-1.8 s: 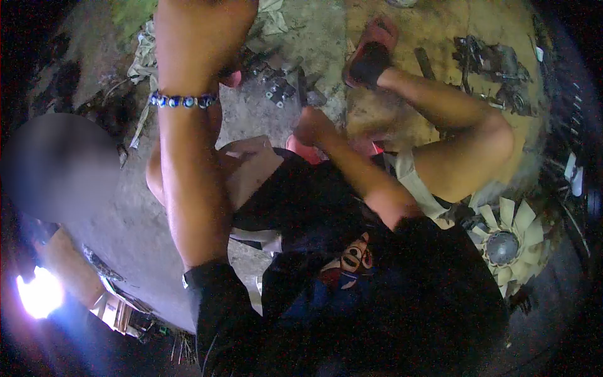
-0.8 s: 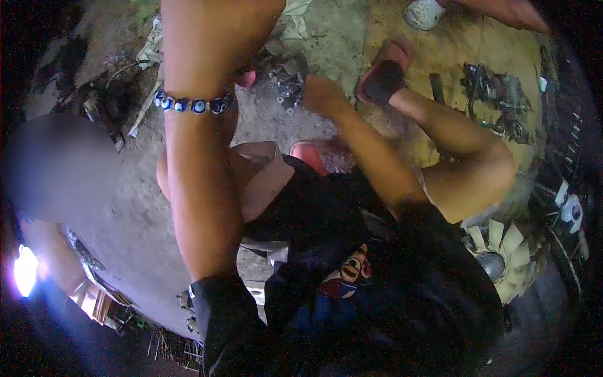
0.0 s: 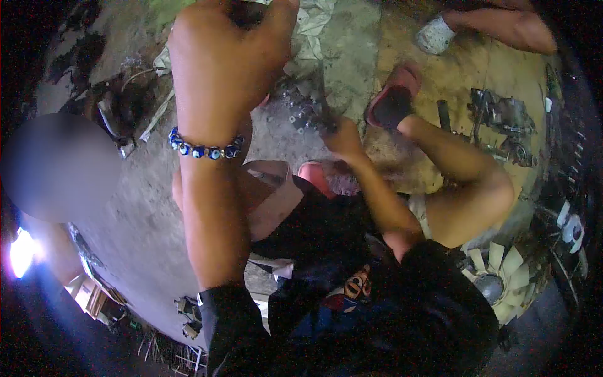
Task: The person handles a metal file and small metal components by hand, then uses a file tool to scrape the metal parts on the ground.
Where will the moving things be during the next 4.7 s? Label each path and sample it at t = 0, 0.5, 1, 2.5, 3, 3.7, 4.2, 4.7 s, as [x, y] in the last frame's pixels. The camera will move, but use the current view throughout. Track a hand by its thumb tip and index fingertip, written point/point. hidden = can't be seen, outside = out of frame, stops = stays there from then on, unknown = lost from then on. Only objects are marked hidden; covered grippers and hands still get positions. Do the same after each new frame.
long dark file-like wire brush: [326, 113] [295, 68] [304, 77] [300, 75] [324, 75] [310, 77] [301, 78] [303, 89]
left hand: outside [256, 7]/[244, 2] outside outside [282, 5]/[257, 3] [281, 5]/[256, 4] [286, 10]/[249, 5] [288, 12]/[251, 9]
right hand: [322, 129]/[324, 118] [272, 95]/[285, 94] [312, 99]/[314, 90] [296, 107]/[299, 99] [314, 93]/[316, 81] [304, 93]/[302, 88] [291, 99]/[290, 94] [296, 114]/[296, 114]

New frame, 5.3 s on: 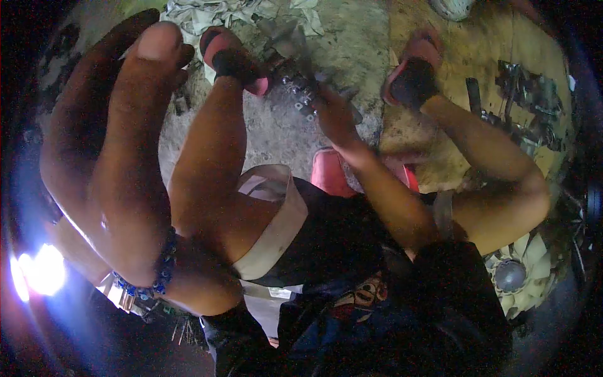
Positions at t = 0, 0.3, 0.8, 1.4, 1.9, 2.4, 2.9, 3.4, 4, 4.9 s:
long dark file-like wire brush: [306, 66] [302, 62] [276, 59] [277, 63] [285, 66] [285, 59] [289, 54] [282, 70] [436, 38] [495, 79]
left hand: [148, 32]/[143, 34] [117, 57]/[127, 51] [121, 64]/[129, 49] [97, 110]/[103, 56] [96, 118]/[97, 69] [93, 109]/[95, 70] [92, 103]/[100, 66] [88, 77]/[105, 37] [102, 52]/[105, 53] unknown
right hand: [317, 97]/[315, 86] [303, 96]/[304, 87] [269, 79]/[277, 71] [263, 85]/[270, 78] [276, 90]/[282, 86] [281, 74]/[287, 72] [274, 66]/[279, 67] [278, 82]/[282, 85] [449, 74]/[425, 64] [498, 203]/[481, 175]

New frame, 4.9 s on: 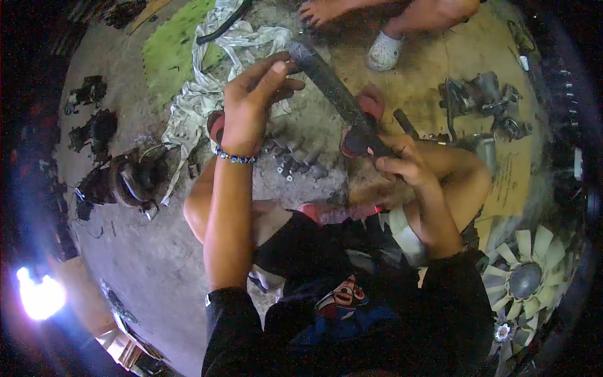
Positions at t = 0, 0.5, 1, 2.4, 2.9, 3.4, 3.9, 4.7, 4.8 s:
long dark file-like wire brush: [339, 97] [335, 97] [325, 114] [328, 112] [333, 108] [333, 113] [335, 109] [327, 113] [327, 114]
left hand: [281, 65]/[287, 58] [282, 70]/[285, 61] [288, 78]/[276, 73] [282, 84]/[281, 73] [294, 72]/[290, 67] [295, 75]/[290, 72] [282, 87]/[280, 88] [282, 88]/[283, 92] [281, 89]/[284, 93]
right hand: [381, 165]/[368, 157] [369, 158]/[359, 154] [353, 165]/[350, 140] [357, 168]/[351, 146] [357, 164]/[353, 143] [364, 159]/[363, 134] [362, 155]/[360, 131] stops

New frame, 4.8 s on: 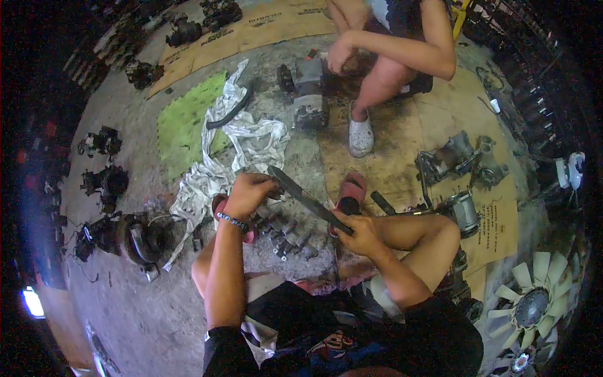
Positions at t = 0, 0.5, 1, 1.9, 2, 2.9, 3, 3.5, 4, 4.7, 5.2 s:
left hand: [274, 184]/[276, 187] [272, 188]/[275, 189] [272, 186]/[274, 187] [279, 182]/[281, 182] [282, 176]/[283, 178] [283, 185]/[286, 186] [282, 185]/[284, 185] [283, 185]/[283, 185] [283, 185]/[289, 187] [302, 182]/[297, 182] [297, 188]/[292, 191]

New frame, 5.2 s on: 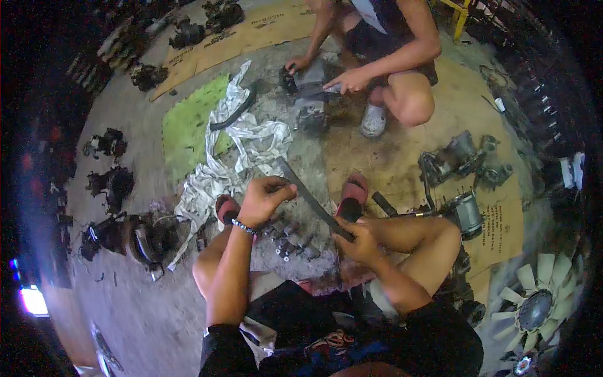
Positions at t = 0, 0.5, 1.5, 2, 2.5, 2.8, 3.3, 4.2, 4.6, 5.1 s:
long dark file-like wire brush: [314, 204] [313, 205] [299, 198] [258, 192] [262, 183] [268, 184] [260, 183] [264, 185] stops
left hand: [294, 191]/[290, 193] [288, 192]/[287, 195] [271, 175]/[275, 182] [219, 182]/[233, 179] [226, 173]/[239, 178] [232, 178]/[242, 182] [221, 179]/[231, 180] [220, 173]/[233, 178] [225, 179]/[235, 180] [227, 183]/[234, 184]
right hand: [337, 236]/[337, 220] [336, 238]/[335, 221] [322, 235]/[324, 214] [306, 223]/[303, 200] [307, 211]/[306, 189] [312, 209]/[309, 189] [301, 220]/[296, 205] [303, 223]/[302, 211] [305, 222]/[302, 206] [306, 228]/[298, 210]

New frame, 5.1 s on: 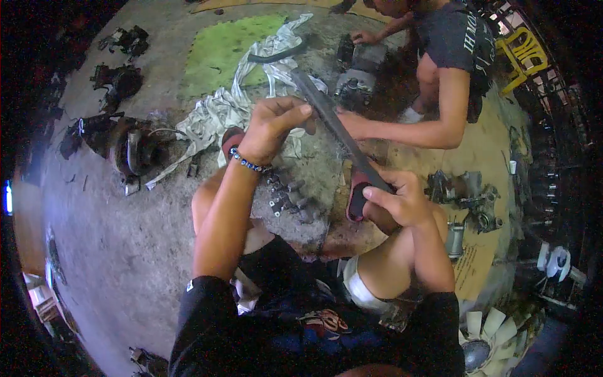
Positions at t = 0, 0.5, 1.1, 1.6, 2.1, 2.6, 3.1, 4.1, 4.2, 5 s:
left hand: [307, 110]/[311, 115] [309, 107]/[312, 115] [299, 95]/[304, 110] [290, 102]/[295, 112] [288, 99]/[293, 109] [278, 96]/[286, 103] [285, 85]/[292, 100] [296, 99]/[301, 111] stops
right hand: [368, 192]/[362, 171] [366, 190]/[362, 170] [368, 186]/[368, 164] [369, 187]/[368, 166] [369, 189]/[367, 167] [359, 197]/[349, 178] [358, 187]/[355, 172] [365, 182]/[367, 162] stops

